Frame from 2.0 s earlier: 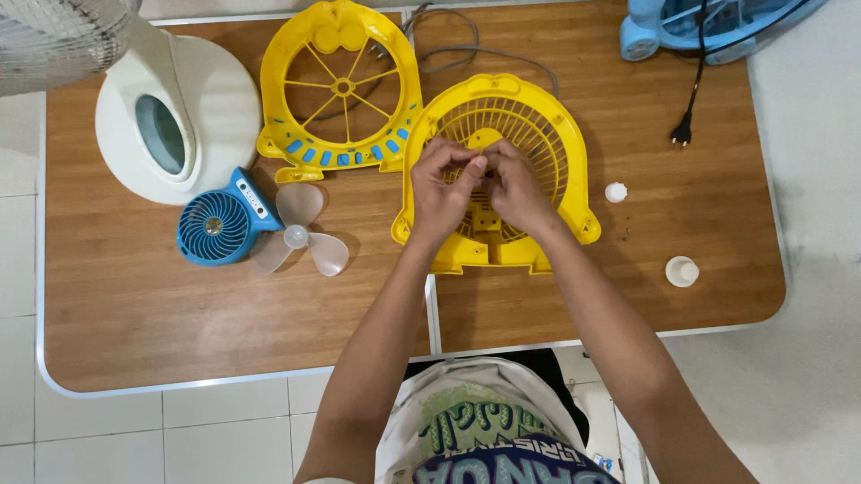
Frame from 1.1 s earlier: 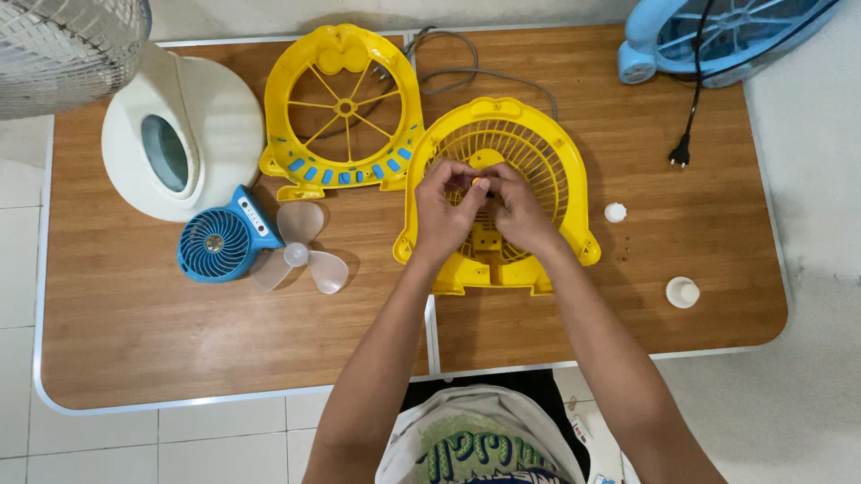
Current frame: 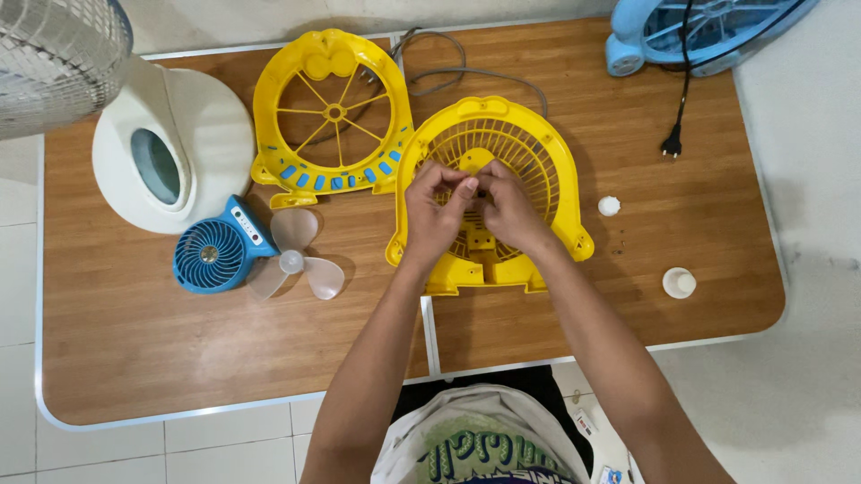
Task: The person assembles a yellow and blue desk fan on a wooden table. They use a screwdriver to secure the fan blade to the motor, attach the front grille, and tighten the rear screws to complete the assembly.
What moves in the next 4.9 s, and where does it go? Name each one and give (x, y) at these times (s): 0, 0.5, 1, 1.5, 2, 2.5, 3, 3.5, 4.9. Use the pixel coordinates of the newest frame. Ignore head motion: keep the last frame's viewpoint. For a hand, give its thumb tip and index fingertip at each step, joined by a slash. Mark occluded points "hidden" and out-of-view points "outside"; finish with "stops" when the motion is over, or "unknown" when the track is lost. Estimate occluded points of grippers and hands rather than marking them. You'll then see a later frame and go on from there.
black and orange screwdriver: (468, 181) (469, 185) (467, 181) (449, 171) (456, 180) (460, 191) (390, 196) (279, 253) (395, 212)
translucent three-blade propeller: (291, 261) (291, 261) (291, 261) (291, 261) (291, 261) (291, 261) (291, 261) (300, 252) (420, 195)
left hand: (475, 182)/(467, 180) (479, 185)/(469, 182) (478, 182)/(469, 178) (454, 159)/(459, 152) (468, 177)/(463, 165) (473, 193)/(464, 183) (411, 187)/(399, 189) (295, 273)/(280, 245) (416, 228)/(405, 192)
right hand: (474, 201)/(466, 187) (476, 200)/(466, 185) (471, 200)/(468, 186) (483, 203)/(475, 193) (482, 199)/(494, 193) (498, 201)/(488, 192) (427, 208)/(421, 196) (327, 251)/(318, 234) (417, 201)/(424, 190)

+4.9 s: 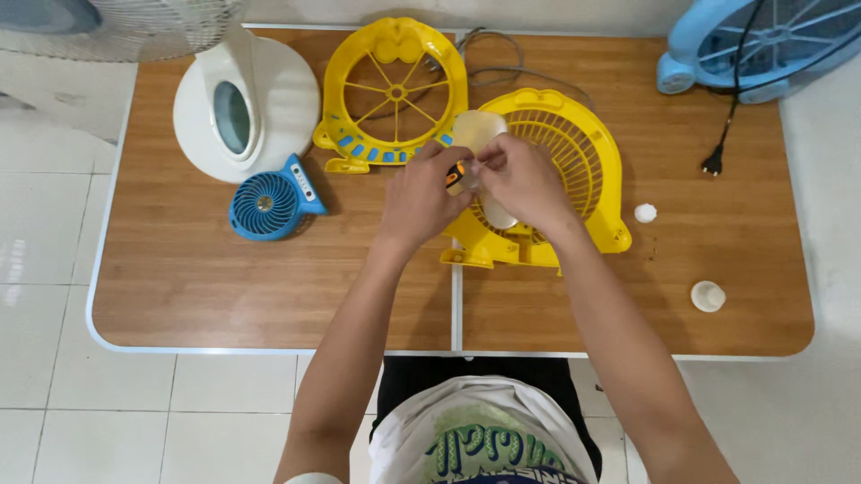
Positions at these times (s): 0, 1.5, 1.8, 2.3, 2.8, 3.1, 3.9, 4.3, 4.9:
black and orange screwdriver: (456, 173) (516, 172) (509, 166) (513, 167) (515, 167) (517, 166) (517, 164) (525, 180) (525, 182)
translucent three-blade propeller: (475, 168) (533, 175) (532, 184) (530, 186) (532, 186) (531, 188) (533, 183) (539, 178) (539, 179)
left hand: (473, 191)/(468, 157) (537, 178)/(526, 152) (536, 183)/(502, 178) (534, 187)/(506, 171) (530, 186)/(503, 173) (534, 185)/(504, 166) (533, 183)/(509, 168) (539, 188)/(526, 166) (539, 192)/(530, 172)
right hand: (476, 168)/(482, 160) (542, 177)/(541, 172) (539, 181)/(546, 179) (538, 188)/(548, 195) (541, 185)/(549, 187) (540, 188)/(550, 187) (541, 182)/(549, 179) (549, 192)/(552, 170) (550, 191)/(546, 171)

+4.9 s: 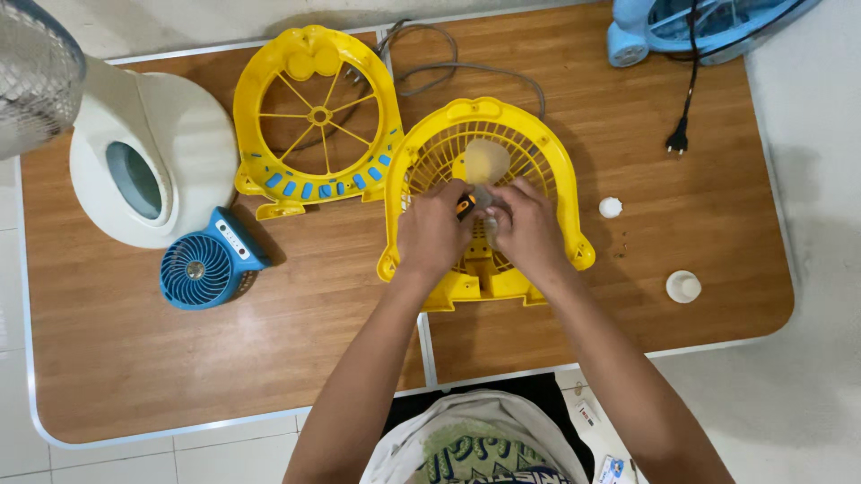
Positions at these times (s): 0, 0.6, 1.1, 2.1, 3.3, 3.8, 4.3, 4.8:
black and orange screwdriver: (465, 204) (470, 202) (462, 217) (460, 215) (457, 210) (451, 213) stops
left hand: (482, 214)/(469, 192) (483, 211)/(473, 190) (474, 223)/(461, 201) (446, 220)/(452, 209) (469, 210)/(452, 199) (441, 223)/(443, 206) (452, 222)/(438, 206) (456, 225)/(442, 211)
right hand: (495, 209)/(488, 187) (497, 206)/(495, 187) (489, 228)/(493, 221) (504, 218)/(501, 203) (492, 210)/(491, 197) (499, 216)/(496, 207) (505, 215)/(508, 202) (497, 215)/(499, 190)

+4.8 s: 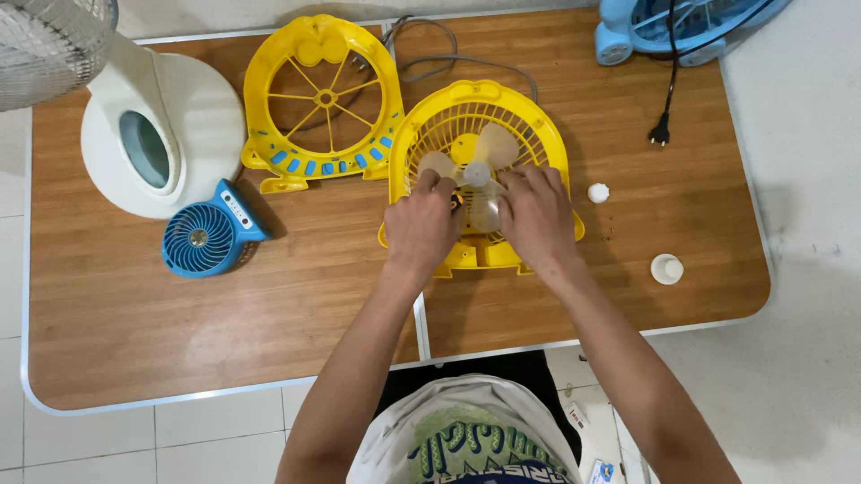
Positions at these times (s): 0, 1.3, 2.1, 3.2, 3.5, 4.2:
left hand: (461, 208)/(447, 195) (454, 211)/(443, 180) (449, 211)/(446, 199) (440, 201)/(438, 188) (462, 209)/(451, 197) (473, 210)/(448, 201)
right hand: (500, 199)/(503, 175) (487, 214)/(491, 204) (499, 211)/(505, 197) (482, 210)/(484, 197) (497, 208)/(496, 182) (504, 202)/(505, 168)

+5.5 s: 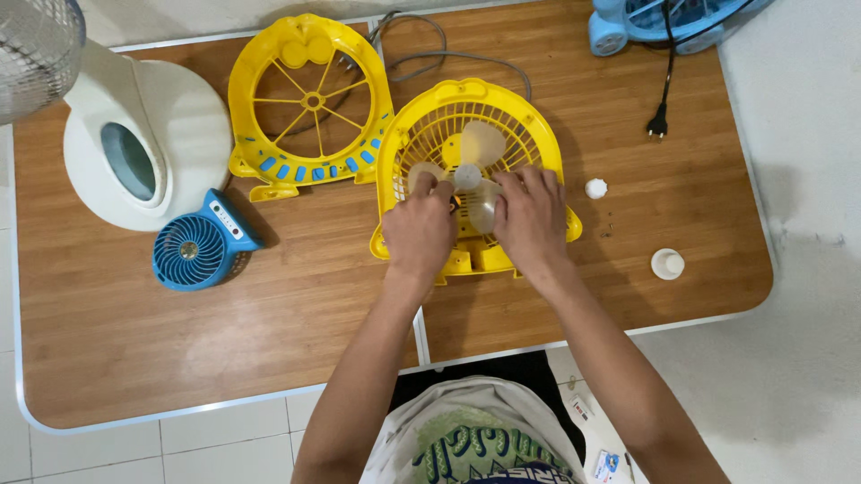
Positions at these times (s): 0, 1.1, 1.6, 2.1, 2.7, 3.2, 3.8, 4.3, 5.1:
black and orange screwdriver: (452, 204) (459, 168) (456, 165) (458, 184) (402, 206) (396, 172) (398, 170) (373, 190) (300, 199)
translucent three-blade propeller: (467, 177) (477, 181) (477, 179) (479, 177) (478, 155) stops
yellow rear fan housing with motor: (471, 180) (471, 180) (471, 180) (471, 180) (480, 186) (476, 148) (480, 146) (480, 152) (478, 164)
left hand: (445, 208)/(446, 196) (471, 183)/(458, 172) (470, 183)/(458, 173) (474, 187)/(453, 173) (412, 196)/(386, 167) (407, 167)/(378, 136) (410, 161)/(383, 132) (391, 178)/(373, 163) (316, 202)/(298, 176)
right hand: (499, 201)/(496, 178) (489, 184)/(493, 179) (490, 179)/(494, 177) (498, 189)/(497, 174) (535, 208)/(544, 167) (534, 168)/(540, 133) (537, 166)/(540, 136) (509, 157)/(507, 120) (349, 197)/(329, 158)

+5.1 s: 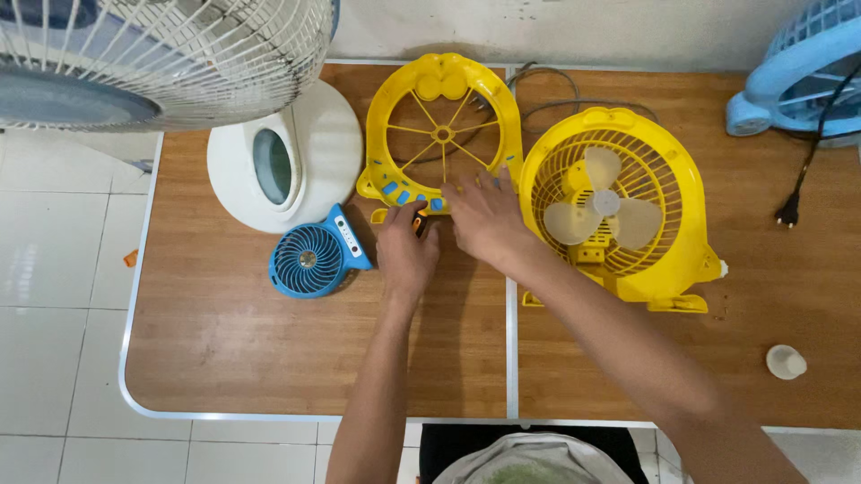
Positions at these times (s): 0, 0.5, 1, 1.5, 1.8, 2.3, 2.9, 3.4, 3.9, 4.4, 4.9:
black and orange screwdriver: (420, 223) (413, 223) (382, 217) (421, 204) (467, 202) (586, 225) (561, 224) (544, 224) (529, 217) stops
yellow and blue front grille with cartoon eyes: (443, 136) (445, 142) (435, 129) (428, 97) (444, 102) (549, 121) (610, 183) (604, 191) stops
left hand: (435, 228)/(423, 201) (425, 225)/(410, 200) (405, 204)/(353, 182) (458, 194)/(439, 167) (514, 200)/(502, 173) (615, 243)/(593, 206) (643, 294)/(645, 278) (574, 221)/(529, 196) (550, 217)/(518, 202) (552, 212)/(524, 182) (548, 212)/(518, 179)
right hand: (463, 228)/(451, 188) (458, 221)/(440, 193) (453, 215)/(434, 173) (455, 201)/(447, 156) (498, 214)/(488, 189) (734, 192)/(732, 160) (698, 211)/(743, 177) (688, 214)/(705, 187) (681, 215)/(696, 192) (681, 218)/(700, 194) (675, 222)/(704, 195)

